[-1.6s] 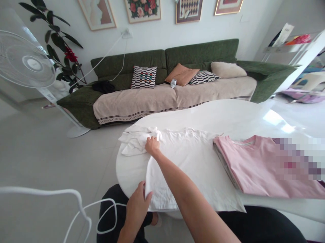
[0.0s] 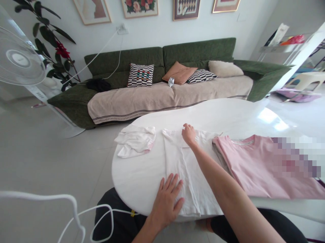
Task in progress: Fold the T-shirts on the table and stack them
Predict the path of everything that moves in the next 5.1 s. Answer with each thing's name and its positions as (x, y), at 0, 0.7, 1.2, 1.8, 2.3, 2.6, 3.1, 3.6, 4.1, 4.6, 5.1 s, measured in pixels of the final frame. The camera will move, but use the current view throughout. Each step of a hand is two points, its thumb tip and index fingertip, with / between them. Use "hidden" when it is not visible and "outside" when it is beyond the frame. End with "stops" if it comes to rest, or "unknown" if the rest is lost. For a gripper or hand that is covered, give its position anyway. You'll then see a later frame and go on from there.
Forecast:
white T-shirt with colorful cartoon print: (189, 172) (186, 169) (190, 170) (190, 170) (202, 169) (202, 169) (202, 169) (194, 166) (193, 165) (182, 166) (179, 167)
left hand: (183, 200)/(185, 182) (181, 201)/(184, 181) (182, 199)/(184, 181) (182, 200)/(184, 182) (181, 196)/(182, 180) (177, 147)/(175, 140) (176, 143)/(172, 135) unknown
right hand: (184, 131)/(182, 128) (169, 127)/(168, 127) (189, 133)/(188, 132) (190, 129)/(188, 127) (169, 148)/(171, 137) (175, 188)/(174, 171) (211, 140)/(208, 139) (210, 126)/(211, 128) (206, 124)/(204, 124) (199, 171)/(202, 165) (198, 191)/(197, 197)

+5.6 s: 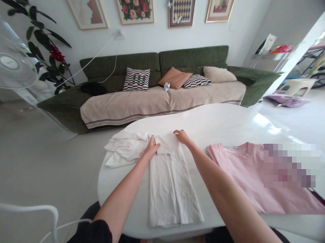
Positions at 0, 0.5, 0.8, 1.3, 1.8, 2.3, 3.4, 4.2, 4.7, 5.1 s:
white T-shirt with colorful cartoon print: (171, 178) (172, 178) (172, 178) (172, 178) (172, 178) (176, 195) (173, 168) (179, 178) (184, 193) (178, 193)
left hand: (160, 144)/(153, 136) (161, 144)/(158, 135) (166, 145)/(163, 136) (175, 193)/(170, 171) (150, 235)/(168, 220) (157, 217)/(160, 217) (157, 151)/(156, 148) (167, 203)/(169, 185) (177, 179)/(179, 172) (163, 190)/(161, 173)
right hand: (177, 134)/(175, 133) (180, 131)/(179, 131) (173, 142)/(173, 136) (177, 184)/(176, 167) (219, 235)/(197, 219) (206, 202)/(198, 200) (189, 151)/(189, 149) (205, 200)/(196, 191) (162, 237)/(158, 215) (188, 188)/(182, 173)

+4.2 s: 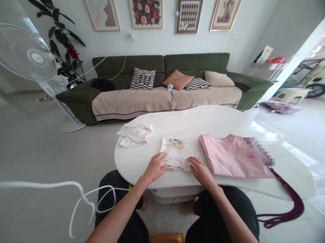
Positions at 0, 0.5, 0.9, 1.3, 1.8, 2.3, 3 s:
white T-shirt with colorful cartoon print: (176, 154) (178, 164) (174, 164) (172, 164) (173, 164) (224, 149) (228, 153)
left hand: (166, 166)/(168, 157) (174, 154)/(176, 151) (164, 159)/(163, 149) (157, 157)/(159, 149) (161, 163)/(160, 159) (205, 144)/(201, 136) (156, 142)/(156, 136)
right hand: (193, 166)/(187, 162) (162, 185)/(160, 174) (181, 160)/(178, 151) (183, 167)/(184, 158) (184, 156)/(184, 156) (240, 143)/(239, 141) (212, 150)/(216, 143)

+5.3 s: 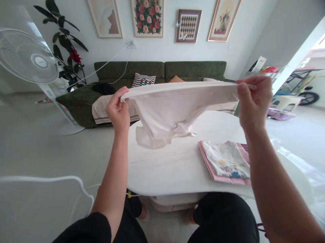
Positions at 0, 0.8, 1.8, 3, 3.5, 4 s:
white T-shirt with pink print: (170, 111) (170, 152) (169, 146) (175, 145) (166, 173) (165, 132)
left hand: (131, 99)/(131, 95) (133, 173)/(134, 173) (164, 170)/(171, 163) (139, 125)/(140, 124) unknown

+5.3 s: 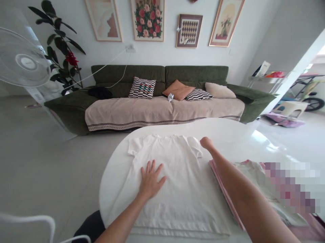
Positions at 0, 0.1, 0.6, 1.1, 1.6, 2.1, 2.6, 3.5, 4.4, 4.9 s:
white T-shirt with pink print: (173, 181) (173, 181) (173, 181) (171, 181) (171, 181) (168, 182) (169, 184) (169, 185) (167, 178) (168, 177)

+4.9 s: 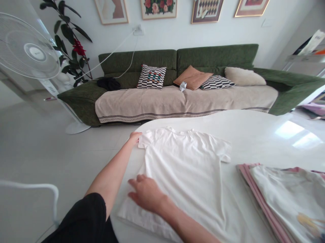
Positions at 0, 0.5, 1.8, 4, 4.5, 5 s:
white T-shirt with pink print: (183, 177) (185, 179) (195, 187) (187, 183) (186, 184) (174, 186)
left hand: (143, 132)/(142, 133) (147, 134)/(146, 131) (174, 130)/(173, 128) unknown
right hand: (134, 188)/(136, 180) (136, 219)/(128, 206) (159, 227)/(157, 212) (217, 143)/(218, 143) (216, 139)/(217, 135) (176, 123)/(176, 120)

